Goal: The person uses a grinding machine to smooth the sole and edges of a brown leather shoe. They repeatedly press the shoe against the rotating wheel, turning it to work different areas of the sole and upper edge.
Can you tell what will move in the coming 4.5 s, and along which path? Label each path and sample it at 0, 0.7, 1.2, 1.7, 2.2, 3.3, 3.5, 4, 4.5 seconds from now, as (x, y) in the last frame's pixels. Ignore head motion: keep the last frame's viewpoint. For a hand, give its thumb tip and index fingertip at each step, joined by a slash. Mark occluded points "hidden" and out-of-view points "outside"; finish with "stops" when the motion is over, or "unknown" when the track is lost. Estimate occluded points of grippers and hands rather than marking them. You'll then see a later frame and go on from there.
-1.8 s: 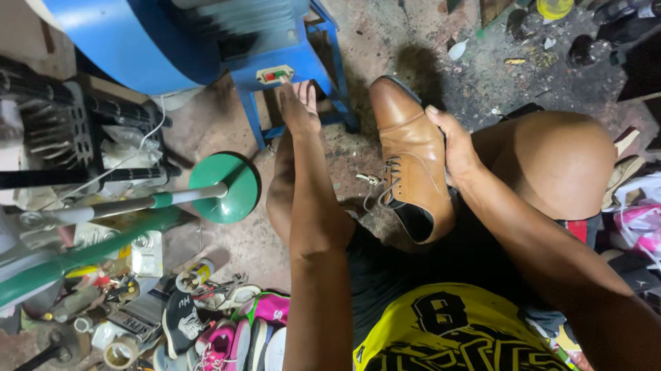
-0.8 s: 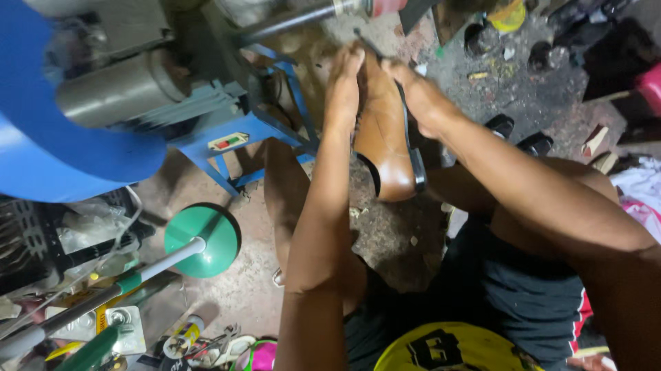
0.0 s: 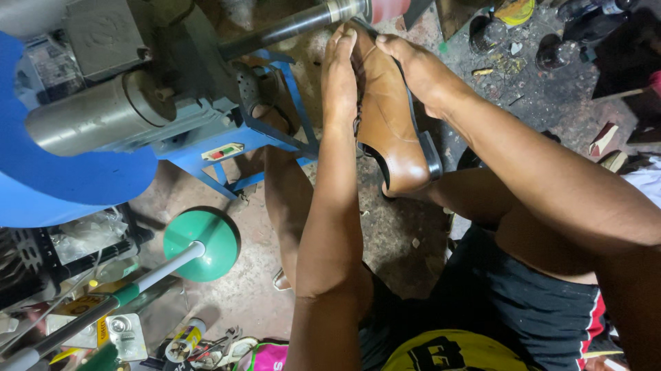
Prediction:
brown leather shoe: (390, 113) (390, 111) (391, 114) (394, 121) (393, 122) (392, 127) (392, 131) (386, 136) (384, 142)
left hand: (348, 37)/(352, 23) (347, 34)/(350, 17) (353, 39)/(358, 25) (357, 45)/(359, 29) (355, 49)/(357, 34) (357, 52)/(365, 35) (360, 64)/(360, 43) (345, 68)/(351, 60) (356, 88)/(345, 64)
right hand: (383, 40)/(373, 45) (383, 37)/(368, 46) (388, 44)/(371, 49) (394, 53)/(377, 50) (391, 59)/(378, 57) (395, 67)/(382, 54) (394, 77)/(389, 55) (378, 114)/(373, 69) (378, 125)/(366, 78)

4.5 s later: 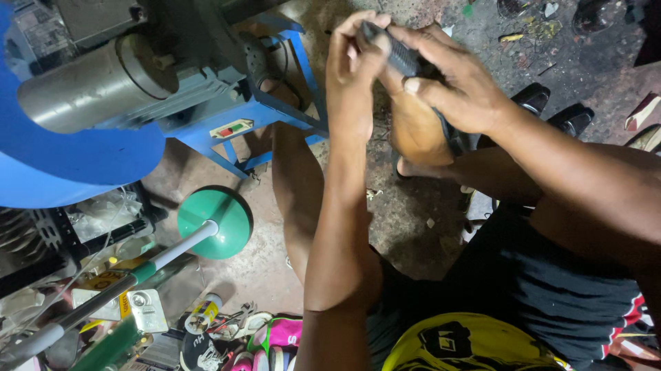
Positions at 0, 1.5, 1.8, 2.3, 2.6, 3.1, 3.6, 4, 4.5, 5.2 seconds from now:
brown leather shoe: (415, 108) (484, 122) (517, 111) (577, 265) (557, 304) (488, 294) outside outside outside outside
left hand: (384, 42)/(372, 12) (419, 74)/(423, 43) (446, 99)/(454, 32) (497, 212)/(513, 155) (474, 261)/(490, 220) (442, 300)/(438, 243) outside outside outside outside
right hand: (409, 87)/(397, 29) (489, 34)/(411, 75) (531, 3)/(429, 38) outside/(537, 233) outside/(565, 251) (585, 359)/(528, 293) outside outside (575, 365)/(493, 357) outside

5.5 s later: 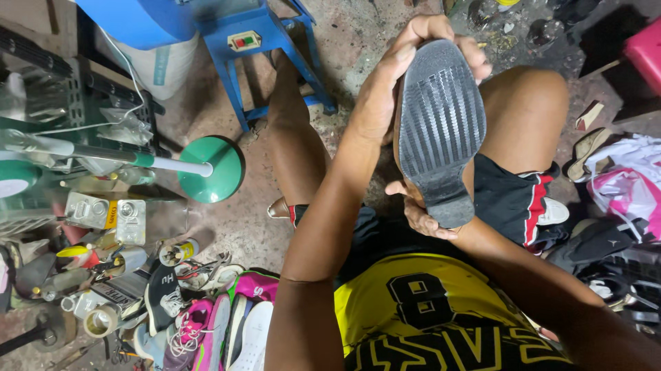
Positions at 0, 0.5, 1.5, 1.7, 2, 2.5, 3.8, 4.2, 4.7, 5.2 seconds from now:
brown leather shoe: (439, 132) (413, 122) (407, 139) (405, 146) (417, 138) (406, 121) (318, 251) (281, 320) (161, 333) (30, 347)
left hand: (407, 47)/(444, 43) (374, 42)/(399, 49) (394, 77)/(397, 71) (376, 71)/(387, 73) (383, 83)/(398, 77) (349, 87)/(343, 73) (258, 288)/(266, 259) outside/(223, 357) outside (246, 281)/(255, 275)
right hand: (389, 185)/(431, 225) (434, 201)/(441, 111) (401, 179)/(426, 109) (419, 159)/(446, 107) (432, 143)/(462, 97) (418, 160)/(448, 96) (294, 286)/(299, 273) (309, 317)/(282, 302) (306, 251)/(298, 244) (312, 212)/(304, 210)

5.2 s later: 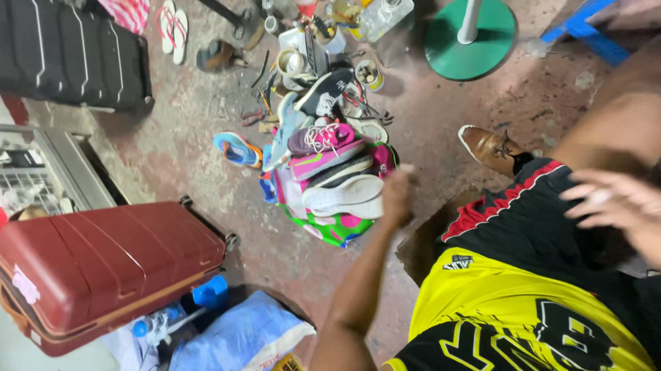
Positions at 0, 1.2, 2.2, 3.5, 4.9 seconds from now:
brown leather shoe with white tape: (491, 149) (491, 149) outside outside outside
left hand: (408, 171)/(415, 174) (480, 134)/(459, 140) outside outside outside
right hand: (567, 206)/(549, 191) (588, 193)/(580, 189) outside outside outside

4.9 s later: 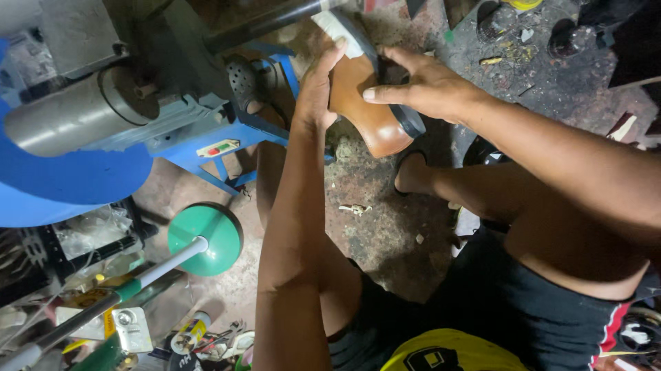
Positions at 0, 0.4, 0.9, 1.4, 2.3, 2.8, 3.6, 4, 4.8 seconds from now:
brown leather shoe with white tape: (367, 88) (358, 80) (361, 80) (359, 68) (366, 63) (367, 67) (377, 78) (375, 80) (368, 68)
left hand: (339, 46)/(349, 34) (340, 51)/(353, 11) (344, 36)/(358, 26) (340, 14)/(352, 11) (338, 7)/(354, 4) (341, 10)/(355, 6) (359, 35)/(364, 24) (362, 39)/(365, 25) (333, 13)/(348, 7)
right hand: (370, 98)/(383, 50) (356, 107)/(383, 36) (368, 77)/(375, 45) (370, 49)/(365, 29) (375, 34)/(371, 19) (375, 41)/(377, 21) (380, 27)/(388, 42) (386, 40)/(385, 50) (379, 28)/(371, 25)

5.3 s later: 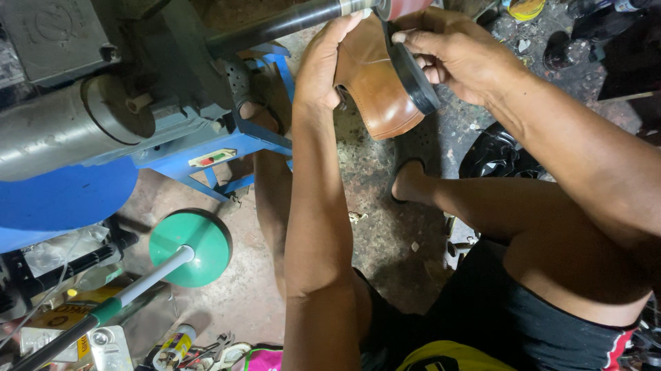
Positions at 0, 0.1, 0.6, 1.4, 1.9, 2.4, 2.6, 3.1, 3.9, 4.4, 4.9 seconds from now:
brown leather shoe with white tape: (380, 78) (381, 79) (387, 84) (384, 83) (386, 85) (388, 89) (390, 91) (383, 85) (389, 89) (394, 94) (401, 99)
left hand: (351, 17)/(365, 12) (351, 18)/(365, 13) (362, 28)/(374, 23) (355, 21)/(365, 17) (356, 20)/(366, 4) (360, 27)/(367, 10) (362, 31)/(368, 14) (351, 25)/(363, 12) (357, 26)/(368, 13) (367, 34)/(373, 19) (377, 38)/(374, 16)
right hand: (401, 38)/(392, 35) (404, 38)/(394, 35) (400, 42)/(399, 45) (387, 37)/(385, 34) (391, 37)/(391, 42) (392, 40)/(394, 53) (399, 48)/(401, 51) (387, 40)/(395, 52) (399, 37)/(417, 64) (401, 44)/(409, 61) (410, 58)/(404, 47)

